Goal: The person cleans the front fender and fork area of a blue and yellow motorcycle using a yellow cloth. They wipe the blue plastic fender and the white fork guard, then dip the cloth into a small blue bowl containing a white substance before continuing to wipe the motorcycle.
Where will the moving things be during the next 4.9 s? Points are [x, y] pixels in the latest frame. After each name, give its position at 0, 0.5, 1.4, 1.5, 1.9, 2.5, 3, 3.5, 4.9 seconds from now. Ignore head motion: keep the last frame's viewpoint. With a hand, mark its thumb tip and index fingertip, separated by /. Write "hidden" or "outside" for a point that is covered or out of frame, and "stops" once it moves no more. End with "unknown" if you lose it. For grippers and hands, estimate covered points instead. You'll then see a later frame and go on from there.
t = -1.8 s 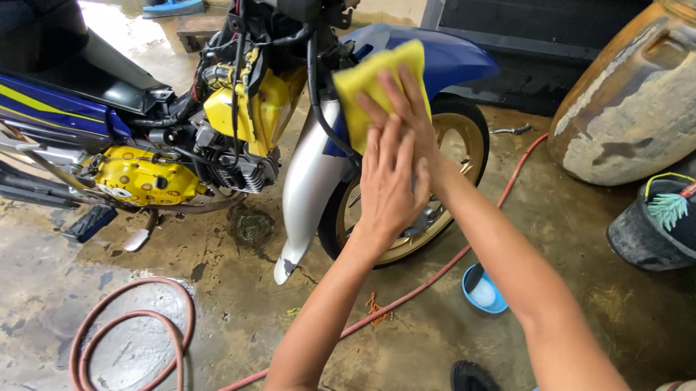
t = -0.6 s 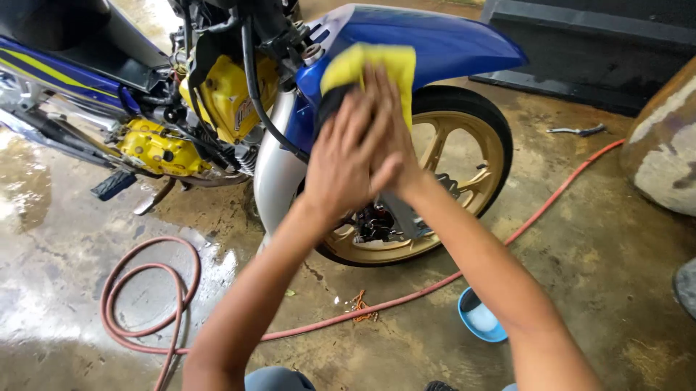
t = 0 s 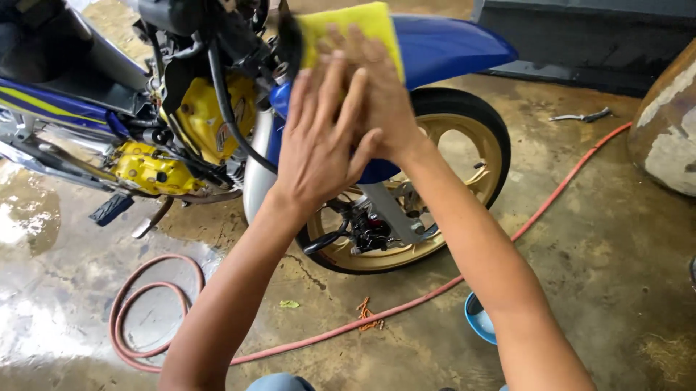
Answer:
yellow cloth with black edge: [346, 46] [469, 38] [396, 34] [353, 37] [351, 74] [340, 52] [335, 133] [315, 129] [283, 160]
left hand: [386, 130]/[366, 67] [374, 90]/[331, 31] [335, 97]/[302, 36] [335, 97]/[299, 34] [348, 144]/[343, 103] [344, 118]/[311, 62] [362, 206]/[328, 172] [302, 191]/[274, 155] [271, 155]/[277, 151]
right hand: [327, 87]/[324, 40] [458, 29]/[459, 16] [380, 31]/[381, 3] [325, 44]/[325, 4] [316, 123]/[330, 68] [303, 92]/[303, 33] [321, 168]/[298, 149] [307, 157]/[296, 150] [306, 148]/[293, 135]

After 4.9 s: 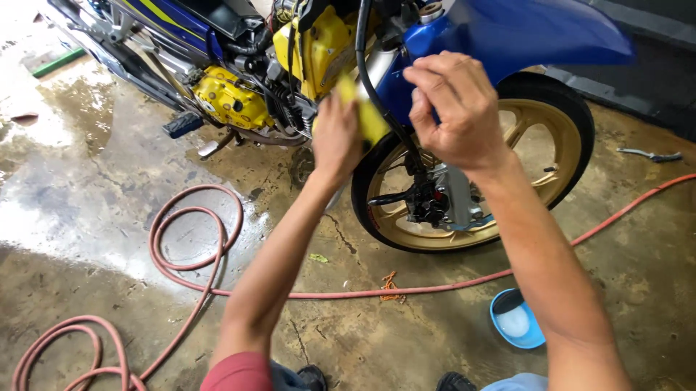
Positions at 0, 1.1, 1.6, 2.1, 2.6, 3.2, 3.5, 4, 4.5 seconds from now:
yellow cloth with black edge: [359, 111] [342, 126] [331, 151] [300, 207] [322, 100] [290, 160] [264, 138] [275, 111] [284, 113]
left hand: [353, 102]/[354, 102] [351, 133]/[332, 97] [335, 163]/[316, 132] [288, 199]/[298, 198] [334, 108]/[318, 80] [296, 172]/[279, 141] [290, 164]/[276, 137] [299, 158]/[271, 112] [233, 131]/[242, 121]
right hand: [416, 88]/[408, 73] [419, 94]/[411, 75] [340, 135]/[332, 120] [322, 122]/[305, 112] [329, 124]/[312, 110] [301, 136]/[288, 124] [257, 182]/[251, 155] [259, 127]/[269, 96] [260, 144]/[264, 111]

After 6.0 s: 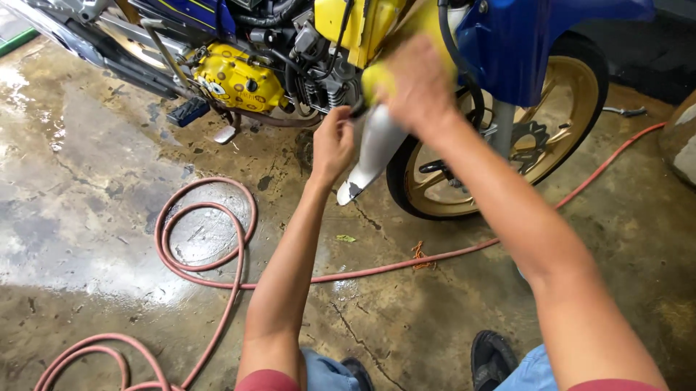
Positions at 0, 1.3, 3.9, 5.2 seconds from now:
yellow cloth with black edge: [407, 56] [516, 28] hidden outside
left hand: [348, 123]/[351, 108] [397, 116]/[390, 80] [435, 107]/[426, 67] [435, 108]/[417, 66]
right hand: [377, 98]/[389, 62] [479, 77]/[486, 29] unknown

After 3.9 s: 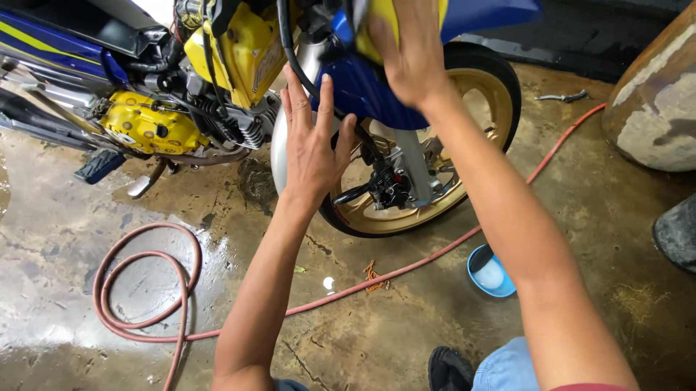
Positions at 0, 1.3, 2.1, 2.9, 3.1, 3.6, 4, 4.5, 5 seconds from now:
yellow cloth with black edge: hidden outside [359, 27] outside [519, 3] outside [525, 5] outside [430, 0]
left hand: [352, 114]/[326, 75] [351, 115]/[320, 74] [354, 120]/[308, 75] [356, 117]/[309, 74] [358, 116]/[313, 74] [363, 115]/[326, 78] [389, 72]/[346, 18] [398, 34]/outside [398, 13]/outside

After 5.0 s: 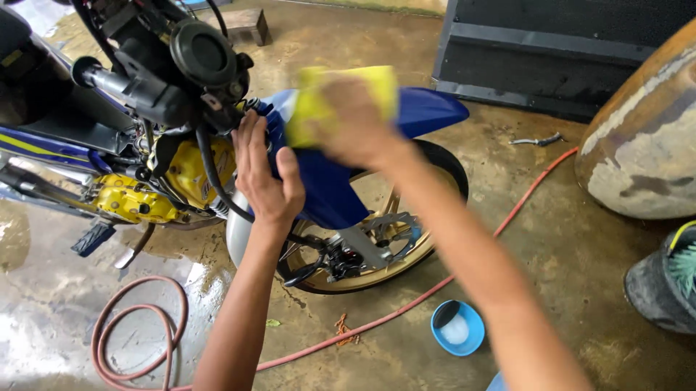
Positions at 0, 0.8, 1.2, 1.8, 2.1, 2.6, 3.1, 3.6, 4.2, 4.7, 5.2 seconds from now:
yellow cloth with black edge: [341, 104] [390, 99] [323, 106] [306, 135] [411, 106] [411, 104] [278, 103] [404, 92] [373, 102] [313, 83] [288, 103]
left hand: [282, 149]/[263, 120] [272, 150]/[251, 112] [258, 157]/[236, 116] [245, 160]/[232, 117] [241, 157]/[230, 116] [244, 155]/[234, 114] [255, 155]/[249, 137] [252, 152]/[236, 116] [248, 158]/[230, 116] [254, 153]/[233, 113] [251, 151]/[231, 111]
right hand: [314, 124]/[325, 95] [366, 97]/[371, 92] [296, 121]/[303, 97] [281, 164]/[283, 121] [387, 100]/[404, 74] [385, 119]/[397, 86] [240, 120]/[243, 103] [374, 88]/[382, 91] [357, 107]/[353, 88] [294, 87]/[302, 85] [251, 121]/[251, 109]

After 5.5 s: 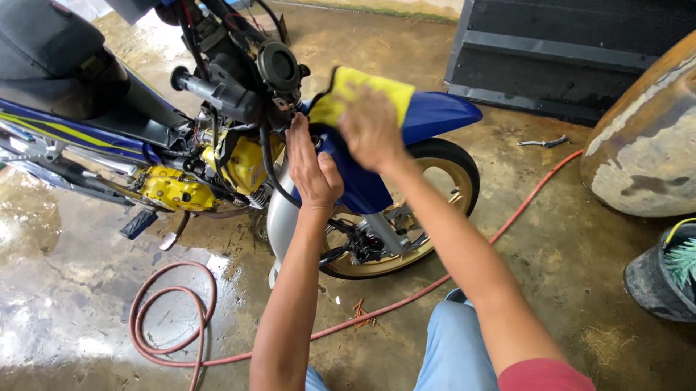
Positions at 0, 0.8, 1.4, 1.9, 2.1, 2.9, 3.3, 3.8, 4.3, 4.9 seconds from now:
yellow cloth with black edge: [363, 102] [342, 117] [421, 109] [416, 102] [448, 110] [427, 108] [407, 126] [432, 113] [368, 106] [363, 139]
left hand: [321, 154]/[304, 118] [322, 156]/[304, 121] [322, 153]/[301, 120] [317, 155]/[298, 121] [316, 158]/[297, 123] [319, 163]/[300, 128] [323, 166]/[305, 128] [321, 164]/[303, 128] [324, 165]/[306, 129] [323, 166]/[317, 128]
right hand: [340, 116]/[341, 104] [329, 132]/[320, 107] [401, 134]/[404, 105] [392, 92]/[388, 88] [423, 105]/[428, 88] [413, 84]/[411, 99] [382, 135]/[390, 107] [406, 106]/[408, 100] [343, 108]/[349, 104] [336, 151]/[329, 120]

